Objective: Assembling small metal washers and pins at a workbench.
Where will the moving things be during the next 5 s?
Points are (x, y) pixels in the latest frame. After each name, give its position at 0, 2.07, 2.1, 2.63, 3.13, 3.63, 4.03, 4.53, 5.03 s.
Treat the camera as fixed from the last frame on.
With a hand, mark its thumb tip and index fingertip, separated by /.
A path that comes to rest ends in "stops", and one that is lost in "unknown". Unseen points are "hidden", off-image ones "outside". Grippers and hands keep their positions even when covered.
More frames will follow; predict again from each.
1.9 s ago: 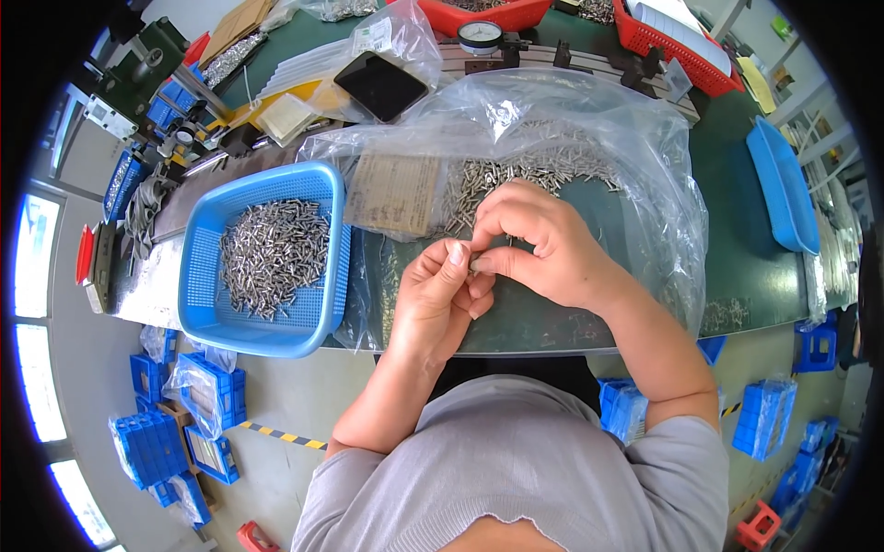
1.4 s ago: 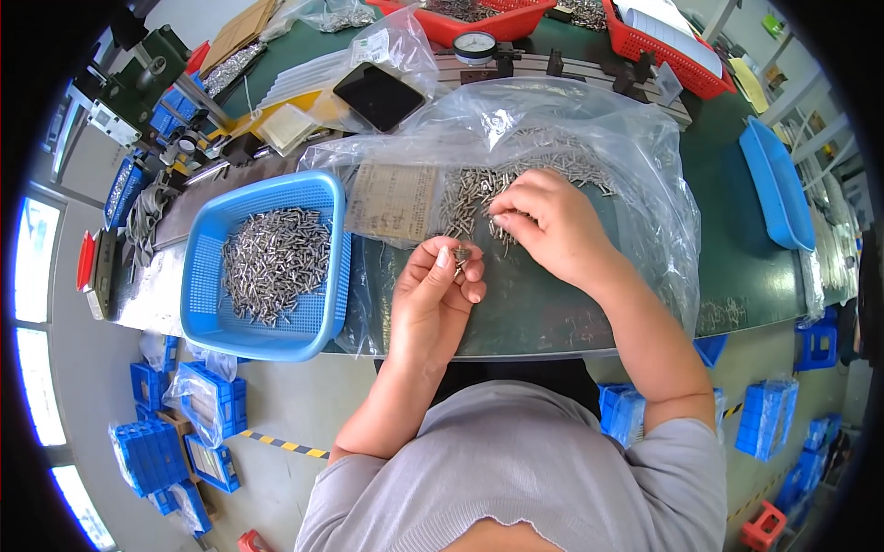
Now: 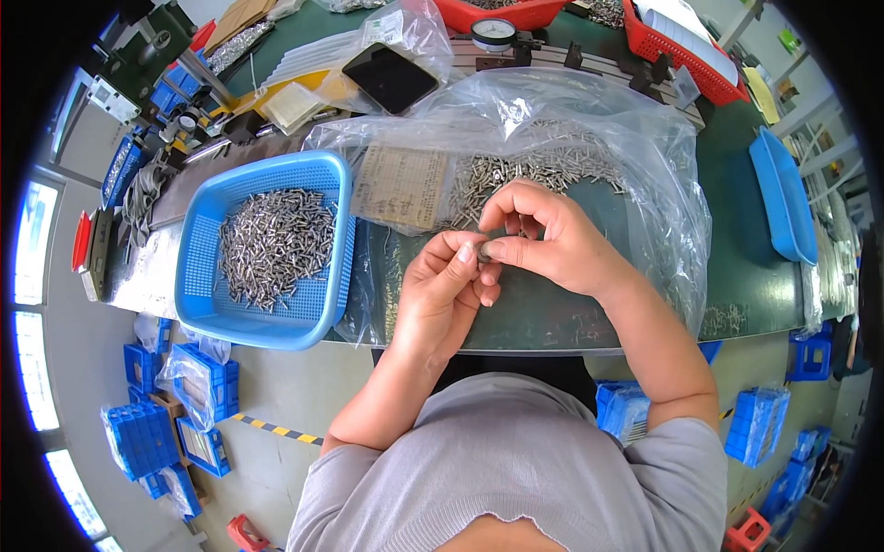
right hand: (496, 245)/(496, 238) (493, 248)/(495, 242) (491, 247)/(495, 240) (518, 229)/(515, 217) (527, 239)/(529, 227) (531, 241)/(532, 232) (536, 234)/(537, 226) (526, 244)/(526, 234) (504, 237)/(500, 237)

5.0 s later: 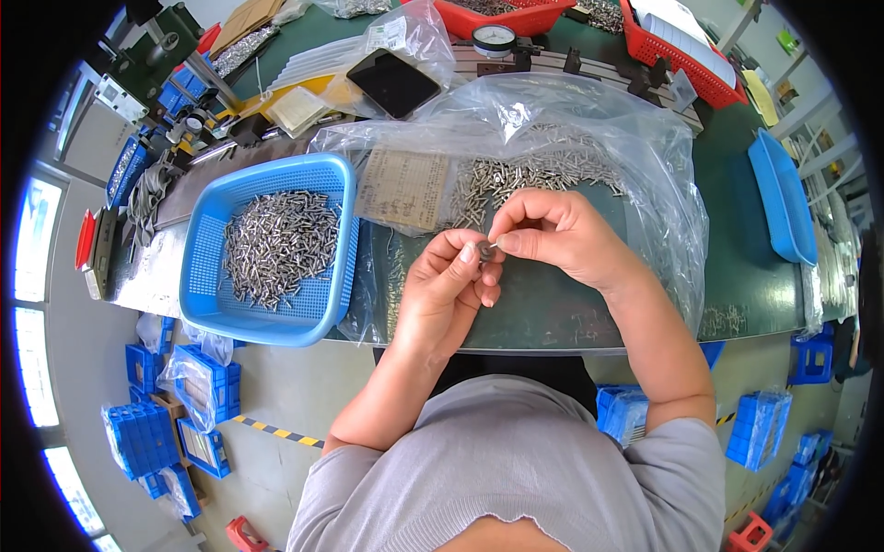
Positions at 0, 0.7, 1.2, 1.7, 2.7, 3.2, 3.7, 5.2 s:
right hand: (503, 237)/(499, 237) (493, 260)/(494, 240) (539, 238)/(538, 224) (511, 234)/(512, 230) (506, 247)/(513, 238) (520, 226)/(518, 215) (497, 232)/(504, 221) (510, 214)/(511, 206)

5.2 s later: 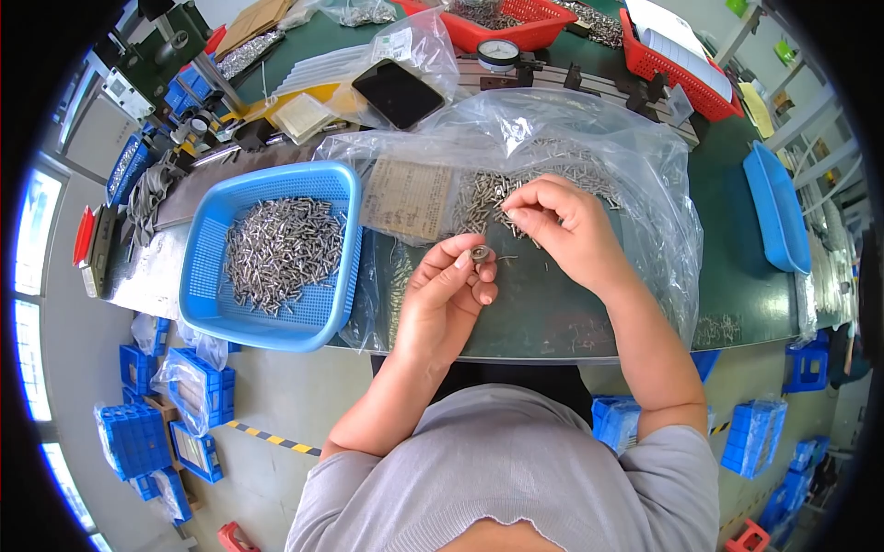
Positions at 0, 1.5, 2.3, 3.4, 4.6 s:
small metal pin: (506, 214) (488, 257) hidden hidden hidden
right hand: (512, 226)/(513, 218) (498, 251)/(495, 249) (497, 258)/(500, 248) (491, 251)/(493, 246) (508, 228)/(509, 221)

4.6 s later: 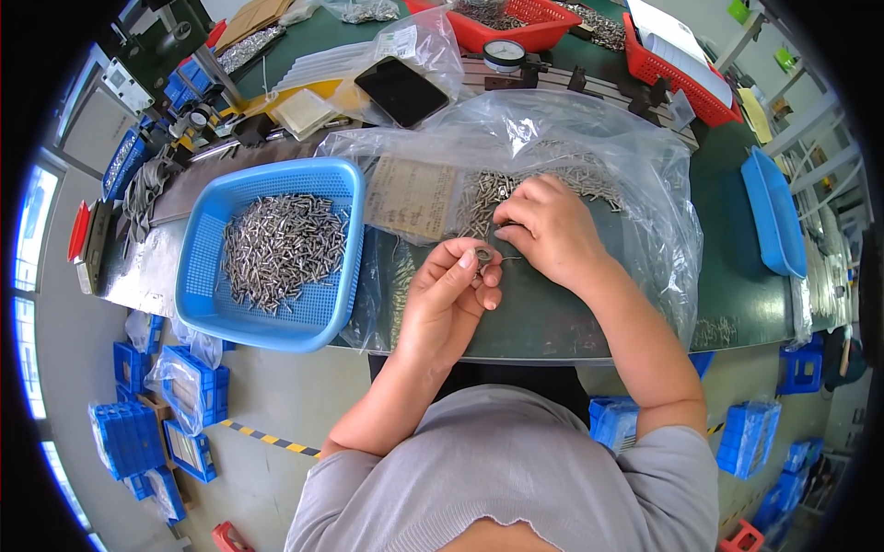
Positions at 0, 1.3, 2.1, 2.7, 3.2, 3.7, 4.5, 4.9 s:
right hand: (509, 229)/(510, 222) (495, 253)/(496, 251) (501, 258)/(505, 248) (505, 227)/(512, 220) (504, 245)/(502, 247) (496, 266)/(498, 250) (524, 240)/(525, 228) (533, 227)/(533, 215)

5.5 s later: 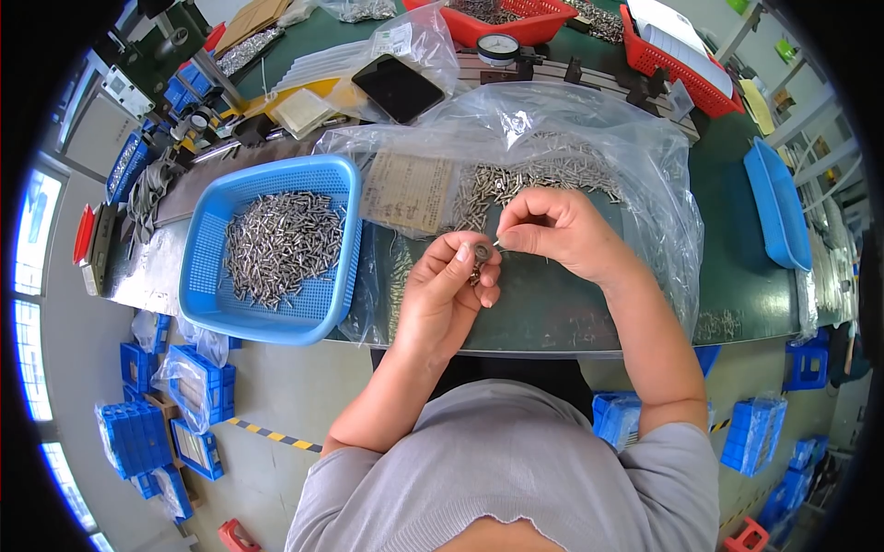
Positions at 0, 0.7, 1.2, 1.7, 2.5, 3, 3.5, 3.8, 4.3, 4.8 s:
right hand: (503, 240)/(510, 235) (492, 254)/(500, 250) (491, 258)/(491, 245) (499, 250)/(501, 236) (510, 221)/(509, 214) (498, 243)/(500, 246) (490, 263)/(494, 246) (505, 244)/(509, 234) (525, 220)/(529, 211) (526, 223)/(526, 214)

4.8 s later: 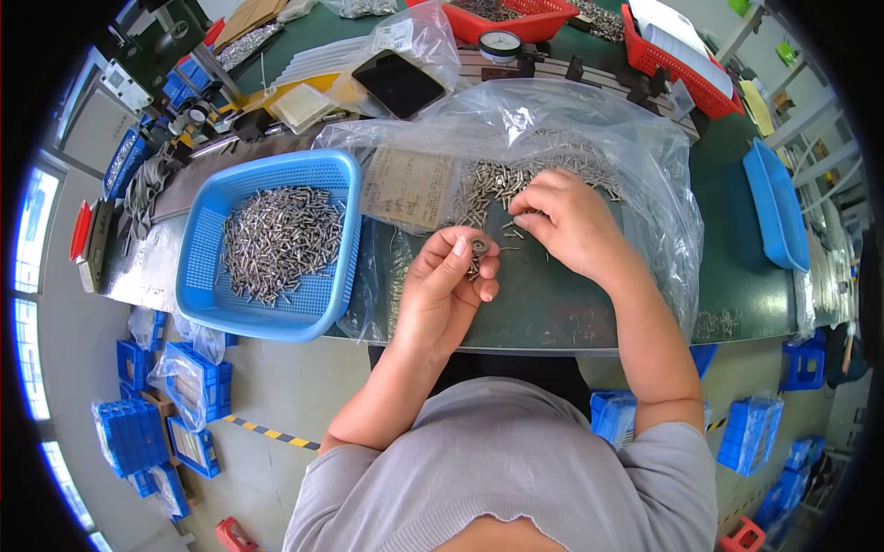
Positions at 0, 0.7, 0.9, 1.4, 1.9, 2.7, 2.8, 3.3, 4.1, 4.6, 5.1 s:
small metal pin: (508, 225) (486, 246) (485, 247) (481, 237) hidden hidden hidden hidden hidden hidden hidden
right hand: (526, 220)/(526, 211) (496, 241)/(501, 242) (496, 245)/(502, 244) (495, 245)/(499, 230) (515, 235)/(517, 223) (495, 239)/(500, 233) (496, 240)/(500, 234) (497, 259)/(497, 241) (527, 235)/(525, 223) (500, 243)/(499, 243) (493, 251)/(497, 237)

